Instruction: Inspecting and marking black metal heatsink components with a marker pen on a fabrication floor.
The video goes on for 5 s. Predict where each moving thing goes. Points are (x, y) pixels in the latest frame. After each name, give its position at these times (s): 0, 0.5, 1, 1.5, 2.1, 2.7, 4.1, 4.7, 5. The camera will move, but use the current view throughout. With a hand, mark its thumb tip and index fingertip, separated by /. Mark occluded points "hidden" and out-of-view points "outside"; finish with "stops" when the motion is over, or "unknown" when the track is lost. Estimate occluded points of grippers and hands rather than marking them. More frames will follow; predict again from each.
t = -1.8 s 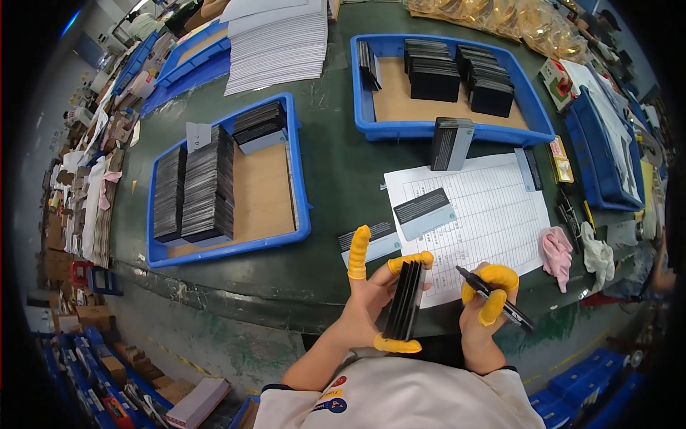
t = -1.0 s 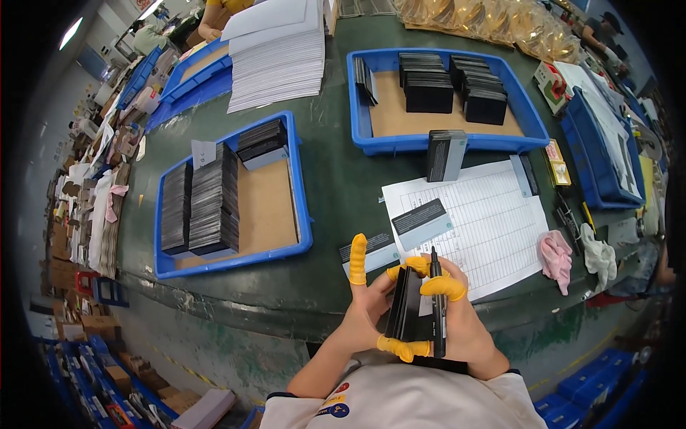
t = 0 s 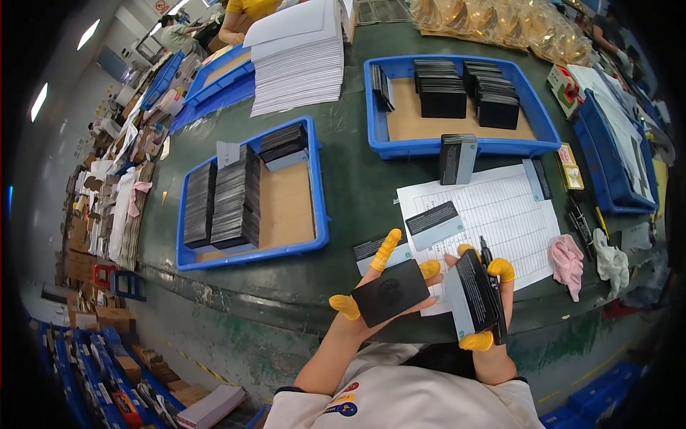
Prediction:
black marker pen: (493, 292) (513, 285) (467, 266) (483, 257) (472, 291) (466, 308) (466, 307) (473, 311) (473, 309)
stack of black metal plates: (472, 294) (495, 272) (441, 258) (459, 249) (454, 289) (442, 299) (449, 298) stops
black metal plate: (391, 293) (395, 306) (399, 314) (398, 309) (415, 291) hidden hidden hidden hidden
left hand: (360, 278)/(396, 231) (339, 300)/(414, 246) (365, 294)/(420, 249) (379, 293)/(415, 248) (435, 337)/(393, 240) (444, 340)/(441, 249) (452, 352)/(456, 242) (444, 332)/(452, 254) (445, 328)/(458, 257)
right hand: (502, 280)/(475, 250) (451, 306)/(515, 260) (421, 296)/(458, 238) (434, 288)/(474, 230) (429, 322)/(463, 275) (442, 331)/(454, 295) (440, 327)/(460, 298) (443, 346)/(465, 303) (442, 342)/(465, 301)

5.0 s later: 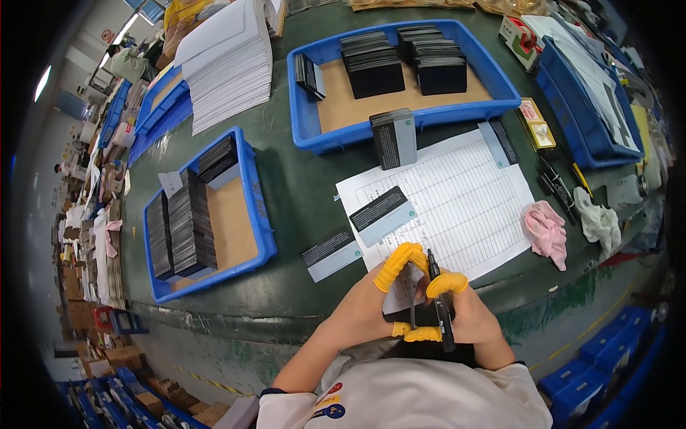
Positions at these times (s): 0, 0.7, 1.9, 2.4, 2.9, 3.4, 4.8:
black marker pen: (441, 300) (444, 298) (443, 295) (477, 300) (465, 303) stops
right hand: (412, 338)/(429, 294) (414, 335)/(431, 288) (412, 334)/(421, 278) (478, 295)/(452, 284) (447, 299)/(442, 290) (448, 299)/(441, 291) (457, 321)/(446, 297)

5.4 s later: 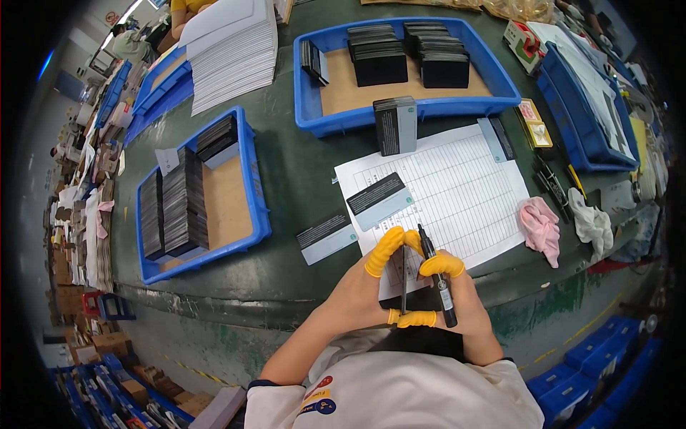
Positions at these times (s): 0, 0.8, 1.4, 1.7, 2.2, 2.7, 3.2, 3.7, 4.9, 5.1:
black marker pen: (438, 276) (441, 272) (442, 270) (444, 269) (482, 257) (472, 278) (486, 258) (481, 244) (483, 283) (477, 290)
stack of black metal plates: (402, 279) (400, 278) (402, 273) (403, 275) (405, 275) (406, 280) (409, 277) (356, 256) (402, 279) (404, 285)
left hand: (416, 313)/(402, 229) (411, 312)/(399, 231) (411, 308)/(398, 226) (412, 308)/(397, 226) (414, 314)/(398, 220) (415, 314)/(405, 231) (421, 314)/(412, 226) (384, 296)/(342, 193) (417, 317)/(382, 231) (417, 316)/(395, 243)
right hand: (405, 320)/(423, 272) (411, 314)/(425, 264) (415, 306)/(428, 257) (416, 307)/(431, 255) (498, 263)/(469, 234) (467, 270)/(460, 262) (484, 254)/(483, 240) (482, 241)/(480, 225) (485, 280)/(473, 264) (475, 284)/(462, 279)

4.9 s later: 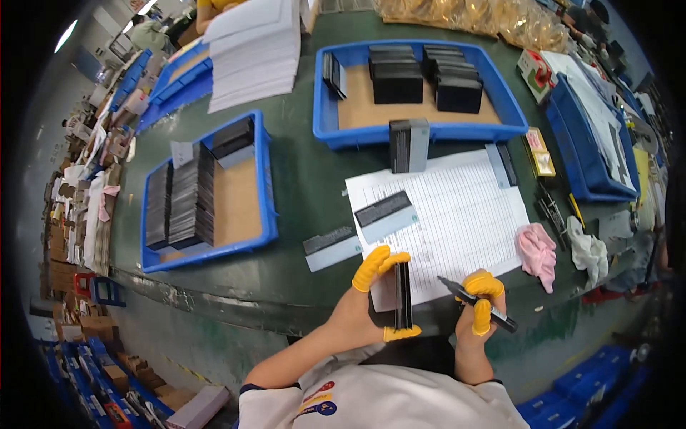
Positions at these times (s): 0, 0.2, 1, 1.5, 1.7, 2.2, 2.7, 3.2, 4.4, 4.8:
black marker pen: (478, 304) (472, 310) (462, 315) (463, 318) (464, 322) (463, 332) (467, 316) (466, 322) (475, 298) (437, 299)
stack of black metal plates: (401, 295) (403, 301) (404, 303) (404, 302) (404, 301) (403, 300) (404, 300) hidden (386, 308) (377, 310)
left hand: (412, 333)/(386, 248) (412, 332)/(397, 260) (412, 333)/(398, 263) (413, 332)/(404, 262) unknown
right hand: (480, 300)/(470, 285) (471, 304)/(458, 298) (444, 311)/(443, 304) (445, 312)/(444, 308) (443, 316)/(445, 312) (442, 333)/(442, 326) (459, 313)/(451, 305) (452, 318)/(449, 313) (457, 324)/(462, 300) (398, 348)/(416, 299)

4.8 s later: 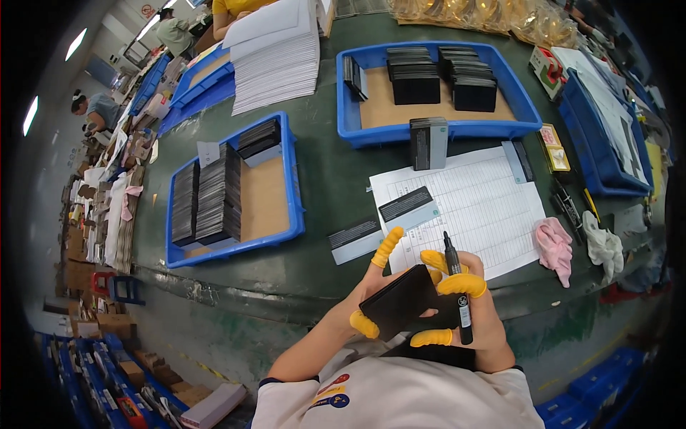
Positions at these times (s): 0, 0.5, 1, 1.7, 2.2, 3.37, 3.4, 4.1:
black marker pen: (458, 287) (438, 299) (466, 288) (484, 289) (475, 291) (481, 289) stops
stack of black metal plates: (400, 301) (412, 309) (433, 293) stops
left hand: (391, 282)/(405, 246) (406, 323)/(407, 243) (418, 339)/(422, 245) (436, 319)/(447, 267) (440, 314)/(449, 259) stops
right hand: (419, 336)/(438, 286) (417, 333)/(420, 298) (423, 325)/(452, 282) (433, 326)/(472, 283) (433, 321)/(461, 280) (441, 327)/(471, 282) stops

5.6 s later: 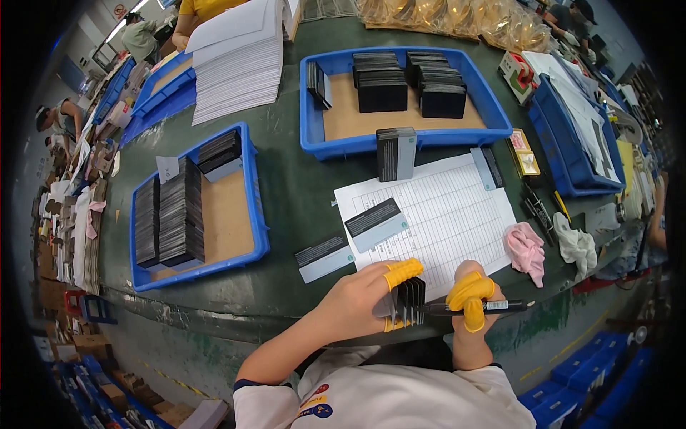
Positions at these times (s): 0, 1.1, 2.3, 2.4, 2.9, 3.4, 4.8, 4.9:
black marker pen: (474, 308) (470, 303) (462, 315) stops
right hand: (462, 304)/(457, 299) (464, 300)/(455, 292) (449, 318)/(447, 304) (448, 319)/(446, 305) (462, 324)/(453, 309) (459, 316)/(449, 300) (459, 317)/(447, 300) (458, 322)/(447, 303)

